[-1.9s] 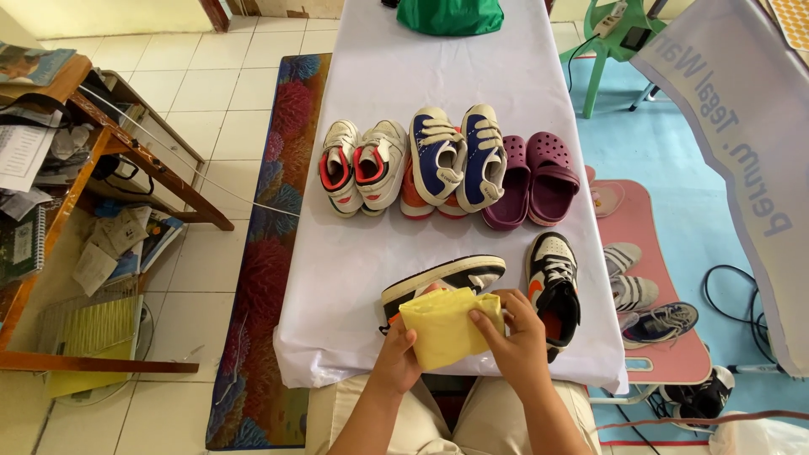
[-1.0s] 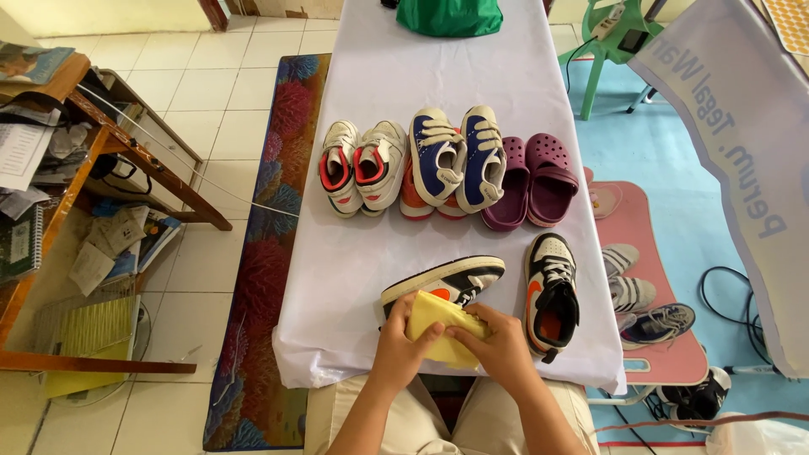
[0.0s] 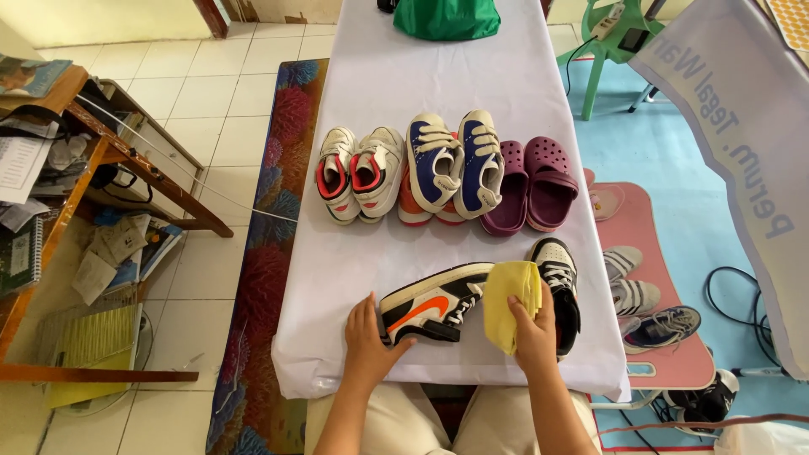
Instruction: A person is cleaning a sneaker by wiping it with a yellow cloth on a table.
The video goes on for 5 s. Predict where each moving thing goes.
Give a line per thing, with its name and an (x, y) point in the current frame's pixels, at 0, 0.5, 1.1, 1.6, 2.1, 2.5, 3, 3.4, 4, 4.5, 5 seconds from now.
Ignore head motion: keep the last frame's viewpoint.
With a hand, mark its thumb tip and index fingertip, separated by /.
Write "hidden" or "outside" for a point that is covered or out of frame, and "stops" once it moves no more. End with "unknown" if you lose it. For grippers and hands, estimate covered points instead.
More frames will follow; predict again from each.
yellow cloth: (511, 303) (470, 281) (427, 306) (491, 278) (408, 330) (499, 284) (431, 329) (476, 295) (505, 289) (433, 310) (438, 304)
left hand: (416, 338)/(370, 294) (409, 335)/(392, 297) stops
right hand: (514, 298)/(525, 277) (476, 312)/(460, 274) (437, 330)/(411, 298) (495, 310)/(486, 272) (408, 351)/(379, 330) (503, 313)/(497, 275) (433, 354)/(399, 332) (482, 318)/(467, 289) (504, 306)/(507, 276) (436, 337)/(403, 306) (440, 328)/(413, 297)

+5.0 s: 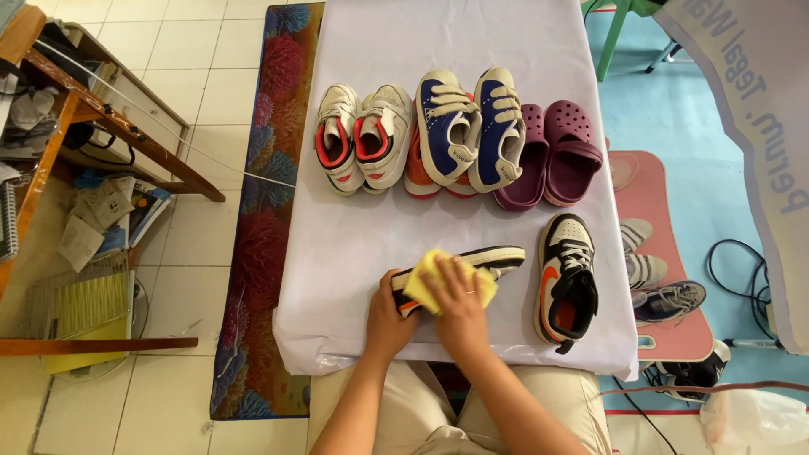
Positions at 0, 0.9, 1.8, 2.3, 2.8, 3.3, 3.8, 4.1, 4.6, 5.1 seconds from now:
yellow cloth: (446, 282) (417, 302) (495, 267) (438, 302) (485, 273) (504, 265) (432, 302) (453, 287) (494, 267) (428, 303)
right hand: (447, 306)/(421, 274) (417, 324)/(384, 301) (498, 297)/(487, 255) (447, 328)/(406, 298) (488, 302)/(469, 263) (504, 299)/(501, 253) (439, 323)/(400, 302) (456, 313)/(425, 283) (494, 295)/(483, 256) (437, 335)/(398, 298)

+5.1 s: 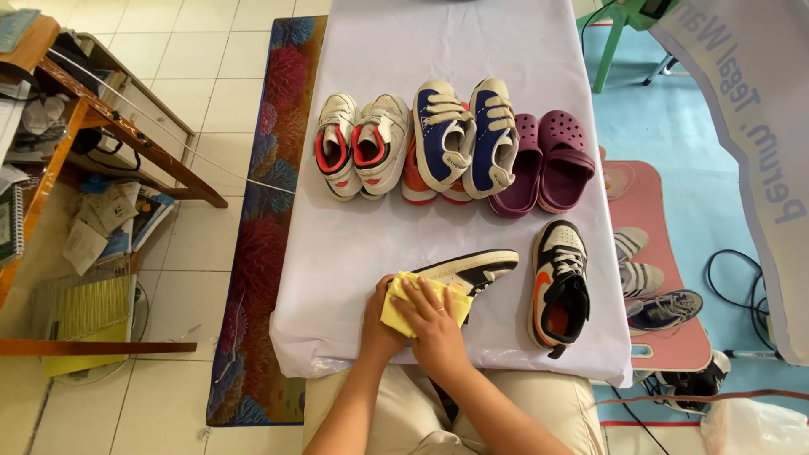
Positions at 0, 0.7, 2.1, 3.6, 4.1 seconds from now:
yellow cloth: (422, 305) (457, 286) (505, 265) stops
right hand: (430, 336)/(393, 299) (457, 315)/(432, 279) (508, 291)/(509, 251) (504, 296)/(511, 258) (504, 295)/(512, 258)

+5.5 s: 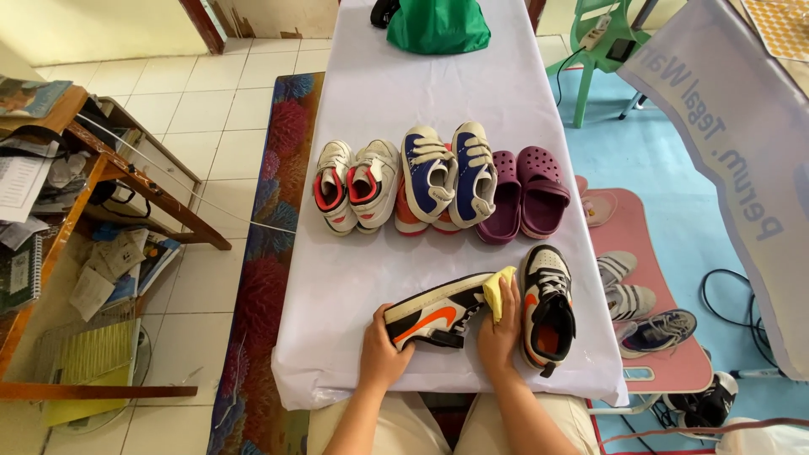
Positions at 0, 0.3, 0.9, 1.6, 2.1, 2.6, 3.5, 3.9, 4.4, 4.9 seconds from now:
yellow cloth: (498, 289) (498, 290) (499, 290) (499, 290) (496, 291) (453, 310) (472, 292) stops
right hand: (495, 319)/(500, 282) (497, 321)/(501, 283) (497, 322)/(500, 282) (496, 321)/(500, 282) (494, 324)/(497, 282) (455, 340)/(433, 299) (476, 326)/(454, 284) (479, 319)/(467, 290) stops

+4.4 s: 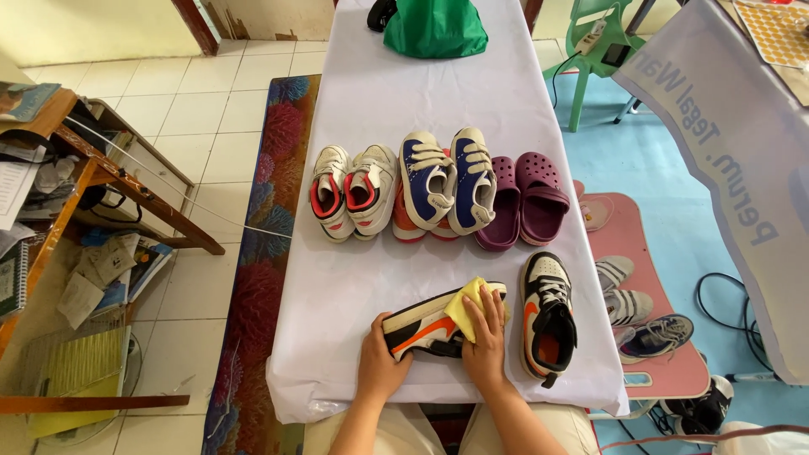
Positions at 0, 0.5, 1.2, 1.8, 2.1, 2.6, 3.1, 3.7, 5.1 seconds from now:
yellow cloth: (471, 307) (470, 306) (474, 304) (472, 305) (454, 322) (425, 329) (482, 291) (458, 299) (493, 295)
right hand: (476, 329)/(465, 300) (478, 329)/(466, 299) (481, 327)/(473, 297) (480, 332)/(471, 299) (459, 355)/(435, 312) (423, 357)/(395, 321) (493, 328)/(479, 282) (457, 329)/(434, 285) (493, 330)/(491, 285)

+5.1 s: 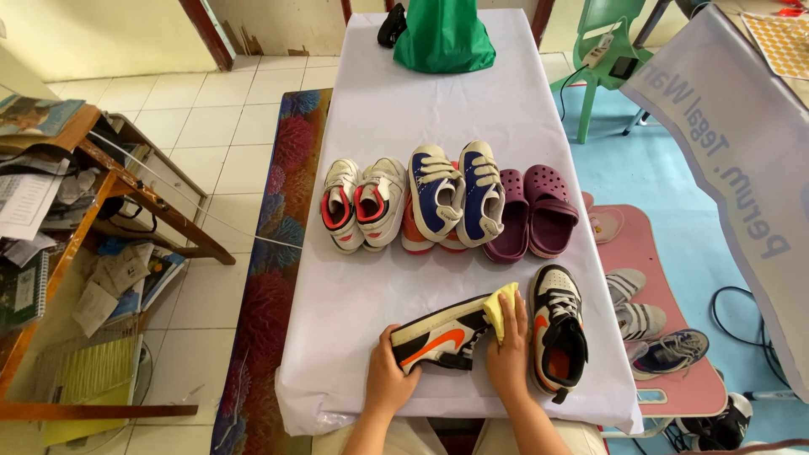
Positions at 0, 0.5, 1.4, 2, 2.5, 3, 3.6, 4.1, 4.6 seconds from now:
yellow cloth: (502, 308) (475, 312) (483, 309) (479, 308) (432, 346) (491, 311) (456, 334) (435, 353) (475, 318)
right hand: (501, 344)/(499, 298) (477, 342)/(452, 301) (488, 339)/(471, 303) (487, 340)/(465, 299) (437, 370)/(401, 343) (495, 343)/(488, 301) (462, 364)/(437, 326) (443, 377)/(405, 347) (476, 347)/(459, 308)

